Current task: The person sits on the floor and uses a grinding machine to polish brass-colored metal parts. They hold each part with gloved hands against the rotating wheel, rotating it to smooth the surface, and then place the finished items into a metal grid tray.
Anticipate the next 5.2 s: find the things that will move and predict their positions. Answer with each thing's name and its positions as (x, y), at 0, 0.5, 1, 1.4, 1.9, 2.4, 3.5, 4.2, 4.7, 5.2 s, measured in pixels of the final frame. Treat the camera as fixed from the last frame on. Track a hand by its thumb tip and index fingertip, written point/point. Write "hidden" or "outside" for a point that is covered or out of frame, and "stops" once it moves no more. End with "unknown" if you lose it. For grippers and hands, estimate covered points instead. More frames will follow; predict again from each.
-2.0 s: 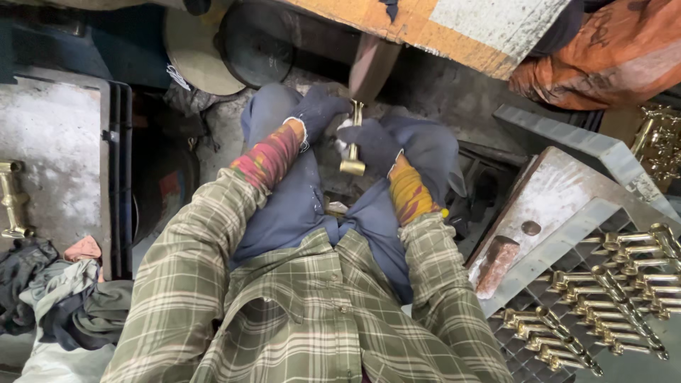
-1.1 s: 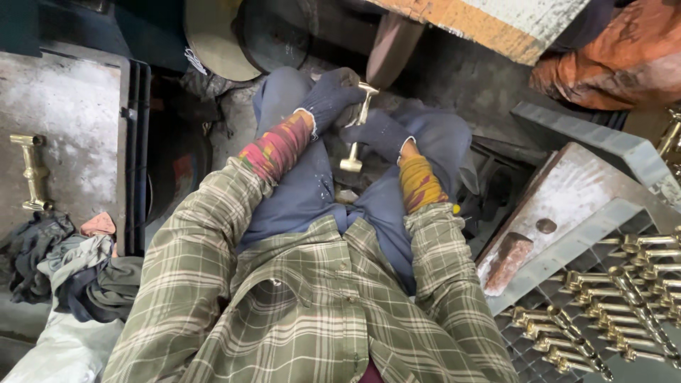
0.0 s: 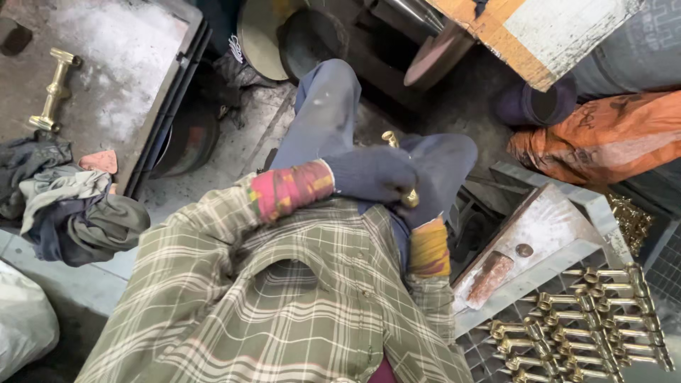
brass faucet body: (400, 170) (389, 130) (385, 109) (381, 101) (391, 115) (395, 107) (389, 114) (380, 110) (392, 113) (410, 134)
left hand: (402, 197)/(406, 191) (384, 102)/(392, 95) (385, 92)/(390, 88) (374, 95)/(379, 88) (386, 93)/(391, 87) (399, 87)/(402, 82) (392, 92)/(388, 86) (384, 84)/(381, 86) (396, 90)/(392, 87) (398, 140)/(408, 124)
right hand: (386, 192)/(394, 168) (374, 140)/(386, 130) (372, 122)/(367, 119) (370, 106)/(369, 111) (381, 127)/(379, 119) (378, 112)/(389, 103) (373, 123)/(375, 111) (371, 108)/(371, 120) (373, 123)/(386, 106) (405, 127)/(411, 108)

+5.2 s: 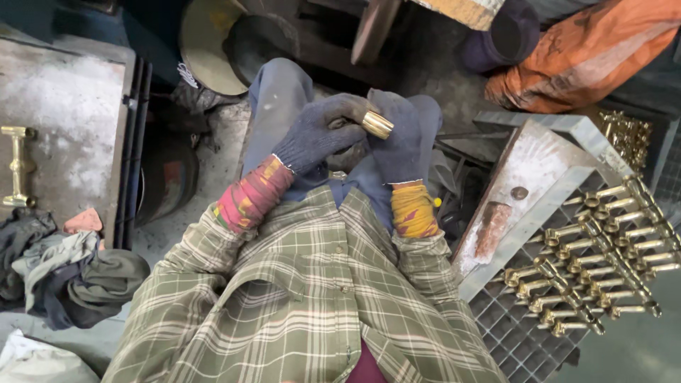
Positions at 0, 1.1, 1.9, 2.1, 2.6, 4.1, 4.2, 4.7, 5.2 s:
brass faucet body: (372, 128) (612, 355) (592, 339) stops
brass faucet body: (19, 166) hidden hidden hidden hidden (45, 208) (47, 207) (42, 211) (216, 90)
left hand: (361, 136)/(368, 118) (519, 189)/(527, 157) (629, 363)/(609, 364) (588, 321)/(572, 313) (233, 169)/(226, 166) (28, 163)/(19, 158) (35, 161)/(31, 156) (51, 173)/(37, 166) (164, 80)/(165, 75)
right hand: (368, 121)/(369, 101) (596, 342)/(608, 342) (597, 343)/(602, 354) (620, 362)/(626, 374) (467, 179)/(458, 180) (344, 150)/(346, 141) (344, 151)/(346, 141) (342, 153)/(344, 143) (334, 123)/(329, 103)

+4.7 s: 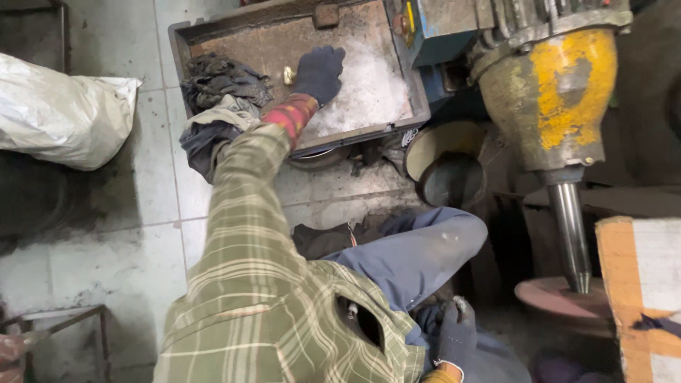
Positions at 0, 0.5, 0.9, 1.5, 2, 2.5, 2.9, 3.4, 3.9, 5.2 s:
brass faucet body: (305, 74) (506, 224) (565, 363) (564, 323) (543, 297) (548, 296) (539, 294) (560, 357) (551, 359) (577, 374)
left hand: (337, 68)/(341, 57) (498, 178)/(496, 171) (573, 313)/(573, 301) (583, 292)/(568, 293) (556, 264)/(548, 262) (551, 262)/(536, 262) (552, 261)/(542, 260) (570, 326)/(573, 323) (559, 325)/(562, 323) (552, 318)/(557, 310)
right hand: (453, 303)/(458, 297) (510, 318)/(513, 295) outside/(556, 381) (568, 353)/(558, 349) (568, 333)/(535, 326) (568, 334)/(556, 324) (573, 332)/(547, 325) outside outside outside

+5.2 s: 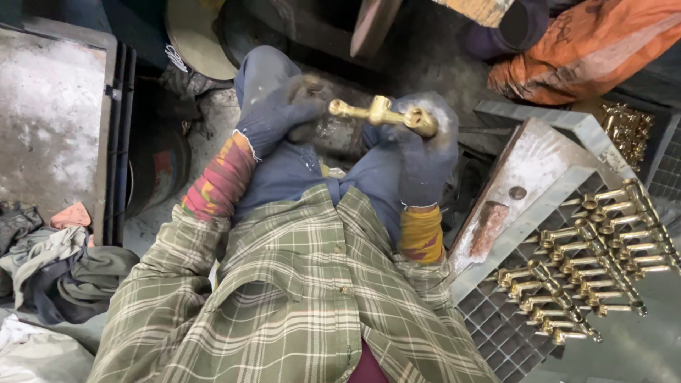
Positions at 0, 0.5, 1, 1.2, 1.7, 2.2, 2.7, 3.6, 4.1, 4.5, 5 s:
brass faucet body: (379, 113) (341, 60) (354, 77) (365, 82) (369, 76) (353, 71) (358, 72) (354, 79) (367, 72) (362, 79) (368, 73)
left hand: (320, 108)/(327, 91) (311, 61)/(309, 48) (332, 65)/(323, 66) (342, 71)/(339, 64) (344, 64)/(342, 54) (328, 58)/(325, 56) (323, 56)/(332, 58) (316, 40)/(325, 57) (345, 31)/(351, 35) (343, 30)/(340, 44) (333, 29)/(343, 38)
right hand: (396, 124)/(420, 104) (376, 79)/(385, 64) (379, 93)/(386, 75) (392, 95)/(393, 97) (390, 87)/(394, 93) (382, 80)/(378, 88) (389, 80)/(397, 57) (392, 79)/(380, 96) (387, 96)/(394, 90) (392, 90)/(383, 104) (389, 94)/(393, 84)

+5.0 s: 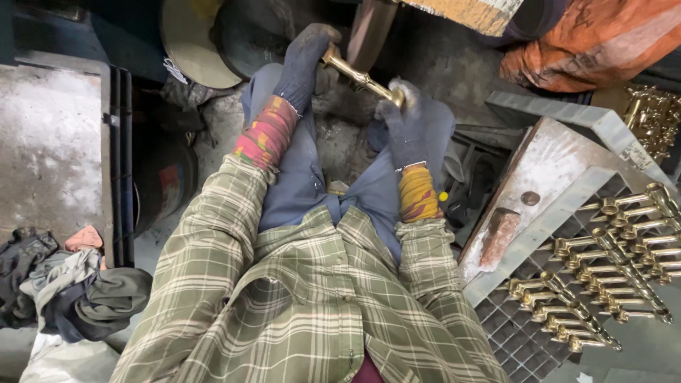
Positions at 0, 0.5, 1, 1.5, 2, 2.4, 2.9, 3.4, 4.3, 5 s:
brass faucet body: (363, 79) (356, 83) (353, 91) (356, 89) (351, 88) (338, 89) (337, 87) (338, 93) (348, 88) (345, 82)
left hand: (322, 36)/(334, 43) (334, 33)/(334, 50) (308, 60)/(323, 68) (322, 80)/(323, 82) (320, 61)/(324, 71) (307, 56)/(313, 68) (309, 66)/(316, 62) (310, 68)/(314, 68) (316, 68)/(323, 63) (312, 60)/(320, 52)
right hand: (386, 100)/(391, 87) (387, 91)/(378, 108) (392, 105)/(393, 91) (400, 77)/(392, 80) (393, 66)/(380, 97) (374, 109)/(380, 93) (372, 88)/(369, 90) (382, 91)/(373, 103) (384, 86)/(373, 104) (387, 84)/(374, 93)

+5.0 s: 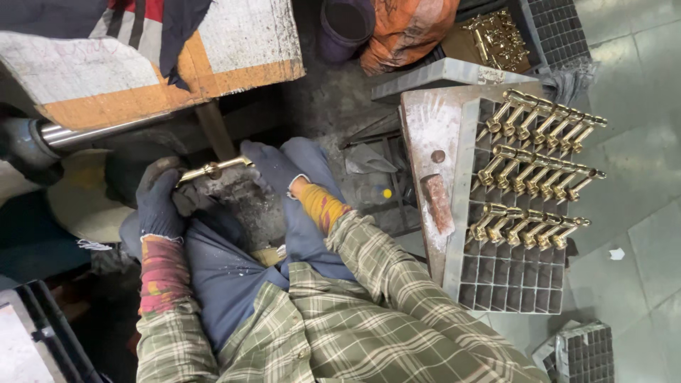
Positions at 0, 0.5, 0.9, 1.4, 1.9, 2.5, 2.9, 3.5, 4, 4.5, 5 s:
brass faucet body: (212, 169) (205, 173) (200, 176) (204, 165) (198, 169) (204, 165) (206, 164) (246, 204) (229, 224) (229, 167) (245, 157)
left hand: (171, 172)/(175, 162) (162, 176)/(171, 172) (181, 193)/(173, 177) (165, 166)/(169, 159) (155, 168)/(167, 162) (166, 166)/(172, 164) (175, 171)/(179, 166) (247, 236)/(235, 226) (172, 200)/(189, 201) (194, 174)/(193, 166) (194, 154)/(209, 159)
right hand: (245, 150)/(245, 161) (240, 147)/(244, 163) (235, 172)/(238, 151) (239, 154)/(240, 149) (233, 158)/(234, 160) (241, 163)/(240, 137) (238, 162)/(238, 146) (242, 243)/(235, 232) (248, 242)/(249, 243) (247, 156)/(240, 149) (253, 137)/(252, 143)

